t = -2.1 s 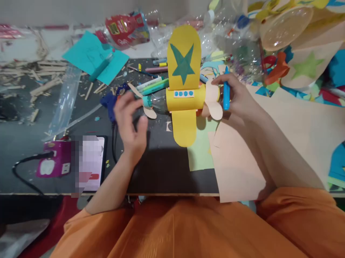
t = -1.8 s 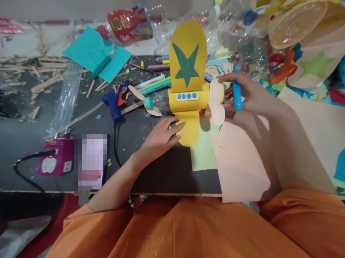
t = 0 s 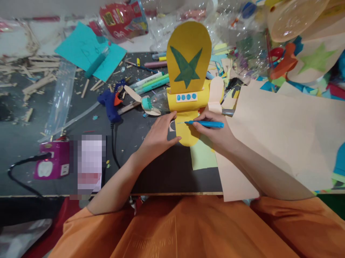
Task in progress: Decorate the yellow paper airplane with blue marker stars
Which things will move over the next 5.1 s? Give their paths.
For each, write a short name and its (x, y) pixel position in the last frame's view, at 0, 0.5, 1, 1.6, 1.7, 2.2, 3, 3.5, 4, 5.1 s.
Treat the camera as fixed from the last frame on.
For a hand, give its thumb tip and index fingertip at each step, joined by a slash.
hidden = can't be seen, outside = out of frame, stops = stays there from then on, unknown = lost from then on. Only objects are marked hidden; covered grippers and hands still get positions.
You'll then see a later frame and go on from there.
blue marker: (206, 124) (214, 124) (225, 130) (217, 129) (218, 128) (220, 130) (207, 145) (210, 132) (204, 127) (205, 140)
left hand: (179, 136)/(177, 113) (179, 136)/(177, 113) (179, 136)/(178, 113) (181, 136)/(180, 114) (181, 136)/(179, 114) (182, 140)/(179, 114) (185, 141)/(180, 114) stops
right hand: (189, 124)/(196, 126) (200, 124)/(206, 128) (207, 123)/(209, 127) (202, 126)/(204, 127) (202, 126)/(204, 127) (205, 126)/(207, 128) (193, 142)/(194, 147) (197, 132)/(195, 130) (194, 129)/(188, 122) (194, 141)/(187, 143)

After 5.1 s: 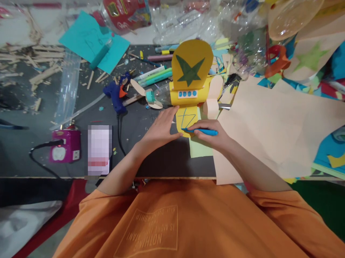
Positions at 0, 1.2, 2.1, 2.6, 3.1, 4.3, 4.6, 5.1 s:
blue marker: (202, 131) (209, 123) (208, 127) (214, 131) (197, 125) (210, 130) (214, 130) (215, 121)
right hand: (192, 131)/(186, 134) (201, 121)/(196, 120) (202, 124)/(199, 128) (206, 129)/(206, 137) (191, 126)/(188, 123) (201, 129)/(199, 132) (207, 130)/(208, 134) (204, 119)/(201, 120)

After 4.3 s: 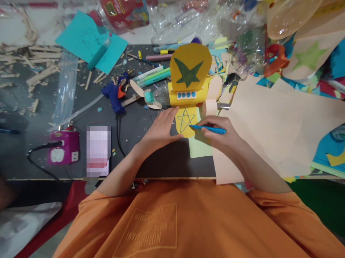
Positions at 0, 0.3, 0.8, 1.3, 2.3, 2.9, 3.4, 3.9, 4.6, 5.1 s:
blue marker: (209, 130) (214, 130) (215, 121) (208, 123) (216, 119) (196, 121) (194, 121) (212, 115) (212, 119) (208, 122)
right hand: (200, 129)/(198, 132) (206, 131)/(207, 134) (204, 120)/(200, 120) (194, 124)/(194, 126) (197, 116)/(200, 122) (184, 121)/(183, 120) (182, 123)/(180, 121) (198, 109)/(195, 114) (193, 118)/(199, 122) (192, 122)/(198, 127)

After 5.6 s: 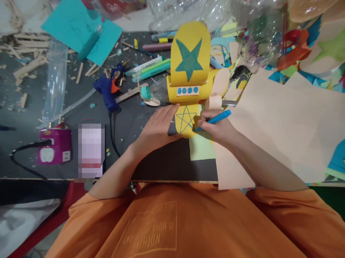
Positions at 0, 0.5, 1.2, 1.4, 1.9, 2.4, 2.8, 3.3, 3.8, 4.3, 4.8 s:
right hand: (199, 124)/(210, 127) (194, 112)/(197, 117) (192, 119)/(195, 119) (195, 115)/(197, 122) (191, 117)/(200, 121) (193, 121)/(211, 126) (195, 122)/(211, 126) (195, 114)/(201, 118) (193, 120)/(199, 125) (195, 122)/(202, 126) (198, 122)/(204, 127)

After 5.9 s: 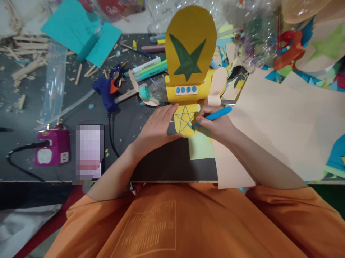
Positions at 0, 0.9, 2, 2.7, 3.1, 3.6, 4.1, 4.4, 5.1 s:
right hand: (195, 120)/(203, 124) (195, 114)/(201, 119) (194, 120)/(200, 124) (193, 119)/(200, 123) (195, 120)/(201, 123) (195, 118)/(202, 122) (195, 116)/(201, 120) (197, 119)/(202, 122) (195, 112)/(202, 119)

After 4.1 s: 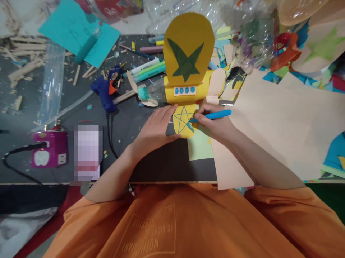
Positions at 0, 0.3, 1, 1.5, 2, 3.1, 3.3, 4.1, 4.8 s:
blue marker: (212, 116) (213, 115) (217, 113) (203, 126) (202, 126) (203, 129) (201, 131) (205, 124) (204, 126)
right hand: (194, 116)/(200, 120) (196, 120)/(201, 122) (194, 113)/(201, 120) (185, 125)/(189, 124) (185, 126)/(189, 127) (185, 131)/(191, 133) (184, 134)/(189, 136) (186, 123)/(192, 126) (185, 127)/(191, 130)

